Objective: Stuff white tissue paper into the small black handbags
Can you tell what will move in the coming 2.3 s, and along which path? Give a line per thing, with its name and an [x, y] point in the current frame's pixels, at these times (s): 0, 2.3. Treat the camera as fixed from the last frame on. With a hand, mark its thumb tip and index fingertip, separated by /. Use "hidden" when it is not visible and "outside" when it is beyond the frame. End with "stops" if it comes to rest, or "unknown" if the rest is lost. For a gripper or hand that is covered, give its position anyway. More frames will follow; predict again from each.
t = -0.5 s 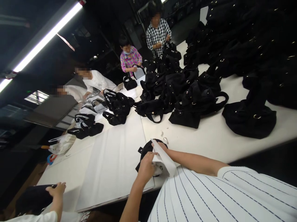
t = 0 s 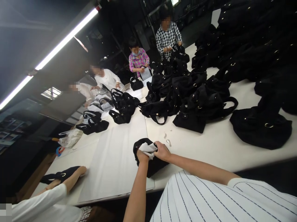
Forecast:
small black handbag: [151, 159] [168, 155]
right hand: [157, 150]/[154, 145] [177, 151]/[173, 145]

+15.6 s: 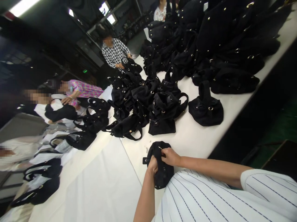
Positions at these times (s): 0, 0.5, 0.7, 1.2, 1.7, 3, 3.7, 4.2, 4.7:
white tissue paper sheet: [102, 185] [102, 185] [102, 185] [102, 185] [100, 216] [113, 198] [99, 201] [100, 178] [108, 150]
left hand: [162, 150]/[162, 151] [152, 177]/[153, 166] [127, 204]/[129, 190] outside outside unknown
right hand: [162, 156]/[163, 157] [163, 151]/[163, 149] outside [114, 197]/[123, 193] [120, 186]/[123, 174] [128, 170]/[132, 167] [111, 205]/[108, 203] [113, 164]/[87, 166] [123, 142]/[107, 139]

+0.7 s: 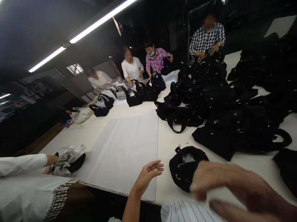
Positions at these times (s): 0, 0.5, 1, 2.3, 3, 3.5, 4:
white tissue paper sheet: [125, 151] [125, 151] [119, 154] [132, 153] [141, 150] [173, 141] [195, 126]
left hand: [159, 172]/[161, 163] [110, 171]/[111, 168] [103, 172]/[104, 170] unknown
right hand: [218, 209]/[200, 189] [141, 155]/[146, 159] [140, 151]/[147, 145] [154, 147]/[157, 148] [152, 161]/[149, 157] [183, 137]/[173, 121] [211, 128]/[200, 114]

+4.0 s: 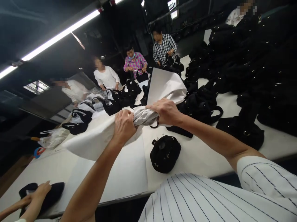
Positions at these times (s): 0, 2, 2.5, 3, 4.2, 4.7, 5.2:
small black handbag: [165, 154] hidden [176, 154] [175, 159] hidden [166, 163] [168, 160]
white tissue paper sheet: [142, 116] [187, 145] [199, 141] [205, 136] [174, 136] [179, 142] [188, 134]
right hand: [156, 115]/[147, 107] [196, 160]/[183, 150] [201, 152]/[190, 140] [180, 143]/[181, 127] [164, 135]/[159, 127] [158, 155]/[156, 152] [158, 157]/[155, 154]

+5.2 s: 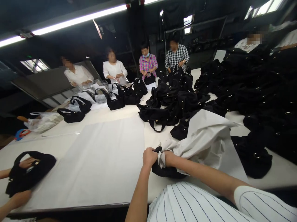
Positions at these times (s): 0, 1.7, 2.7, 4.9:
small black handbag: [166, 168] [163, 167] [163, 162] [160, 168]
white tissue paper sheet: [202, 145] [196, 140] [190, 141] [181, 138]
left hand: [154, 153]/[155, 150] [152, 154]/[151, 150] [149, 151]/[150, 153] [155, 175]/[154, 173]
right hand: [161, 163]/[158, 159] [155, 159]/[154, 161] [160, 162]/[157, 156] [158, 170]/[153, 172]

